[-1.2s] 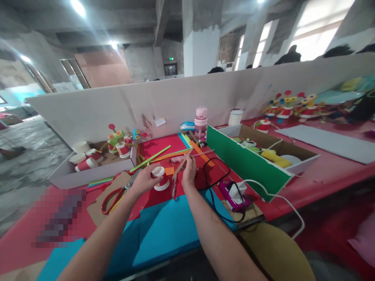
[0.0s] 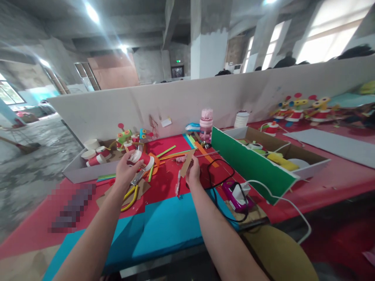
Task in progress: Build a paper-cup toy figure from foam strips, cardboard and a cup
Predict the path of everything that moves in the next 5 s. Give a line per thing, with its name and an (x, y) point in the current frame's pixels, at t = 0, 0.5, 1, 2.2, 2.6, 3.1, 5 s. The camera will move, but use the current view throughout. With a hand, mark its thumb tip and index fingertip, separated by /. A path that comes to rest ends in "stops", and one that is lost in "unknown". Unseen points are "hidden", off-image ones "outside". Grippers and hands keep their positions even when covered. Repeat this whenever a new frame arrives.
red and white paper cup: (142, 162) (156, 161) (165, 162) (166, 155) (169, 163) (166, 162) (162, 162)
brown cardboard strip: (187, 163) (189, 162) (183, 165) (184, 166) (183, 167) (179, 169) (149, 180)
left hand: (144, 159)/(137, 150) (157, 161)/(153, 152) (163, 160)/(158, 149) (167, 153)/(163, 147) (172, 160)/(166, 155) (169, 160)/(165, 153) (150, 170)/(152, 170)
right hand: (193, 155)/(187, 156) (196, 155)/(189, 155) (186, 155)/(178, 158) (182, 155)/(177, 155) (182, 156)/(176, 155) (179, 156)/(172, 158) (149, 168)/(150, 170)

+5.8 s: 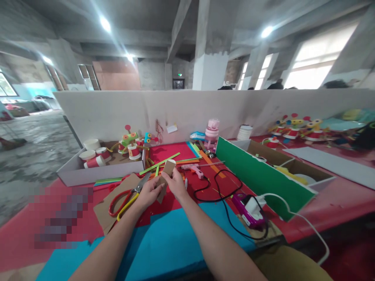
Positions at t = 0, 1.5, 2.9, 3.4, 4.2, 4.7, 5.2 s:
brown cardboard strip: (165, 180) (158, 178) (159, 182) (145, 176) (151, 175) (169, 195) (185, 190)
scissors with red and yellow handles: (129, 199) (129, 199) (129, 199) (129, 199) (130, 201) (120, 202) (137, 232)
left hand: (167, 184)/(166, 184) (160, 181)/(161, 177) (151, 184)/(147, 187) (150, 173)/(148, 180) (129, 207)/(129, 197) (116, 214)/(115, 197) (145, 239)/(147, 229)
right hand: (162, 172)/(164, 169) (170, 167)/(170, 175) (168, 169)/(165, 177) (152, 183)/(154, 187) (156, 178)/(160, 179) (178, 207)/(179, 202) (197, 199)/(195, 199)

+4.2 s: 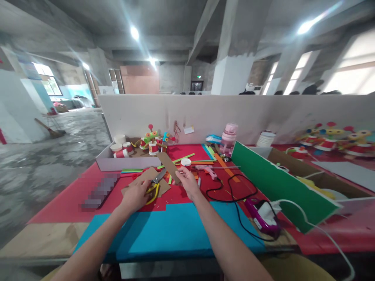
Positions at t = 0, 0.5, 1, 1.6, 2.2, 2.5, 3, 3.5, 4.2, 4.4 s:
brown cardboard strip: (171, 168) (186, 186) (200, 184) (192, 192) (191, 193) (193, 193) (197, 192) (180, 173) (181, 167) (180, 167)
scissors with red and yellow handles: (151, 187) (144, 188) (161, 213) (165, 217) (164, 218) (164, 218) (157, 205) (152, 187) (148, 189) (148, 189)
small cardboard offcut: hidden hidden hidden hidden hidden hidden (192, 226) (192, 226) (196, 232) (196, 245)
left hand: (149, 193)/(149, 185) (140, 196)/(139, 182) (165, 217)/(165, 211) (166, 220)/(168, 202) (166, 222)/(168, 207) (168, 221)/(170, 207) (160, 207)/(162, 196) (153, 189)/(152, 183) (190, 232)/(193, 229) (191, 244)/(195, 239)
right hand: (175, 171)/(177, 173) (193, 196)/(194, 194) (211, 193)/(209, 194) (204, 198)/(201, 198) (203, 200)/(201, 199) (205, 199)/(203, 200) (208, 197)/(205, 196) (183, 185)/(182, 184) (181, 177)/(181, 179) (180, 177)/(180, 179)

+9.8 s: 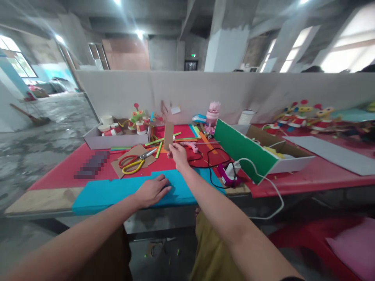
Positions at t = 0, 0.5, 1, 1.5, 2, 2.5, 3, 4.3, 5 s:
brown cardboard strip: (169, 136) (172, 143) (170, 145) (167, 144) (161, 144) (159, 145) (159, 144) (161, 144) (174, 146)
left hand: (170, 188)/(168, 188) (163, 146)/(169, 151) (172, 148)/(173, 151) (168, 147)/(168, 149) (166, 148)/(163, 151) (166, 150)/(164, 151) (167, 150)/(165, 151) (169, 152)/(166, 152) (166, 152)/(165, 157)
right hand: (169, 143)/(170, 147) (170, 152)/(170, 155) (174, 145)/(172, 146) (168, 150)/(168, 147) (166, 151)/(166, 152) (164, 153)/(164, 154) (165, 153)/(166, 153) (169, 147)/(168, 150) (170, 148)/(170, 147)

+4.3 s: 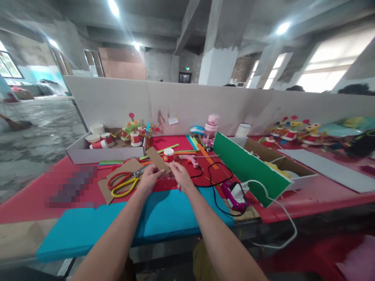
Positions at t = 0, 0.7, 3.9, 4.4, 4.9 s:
brown cardboard strip: (158, 161) (173, 163) (162, 185) stops
scissors with red and yellow handles: (127, 182) (127, 182) (151, 169) stops
left hand: (167, 171)/(164, 170) (164, 170)/(162, 175) (155, 161)/(156, 167) stops
right hand: (167, 164)/(166, 168) (169, 165)/(168, 164) (169, 180)/(169, 176) (168, 178)/(168, 174) (168, 178)/(167, 173)

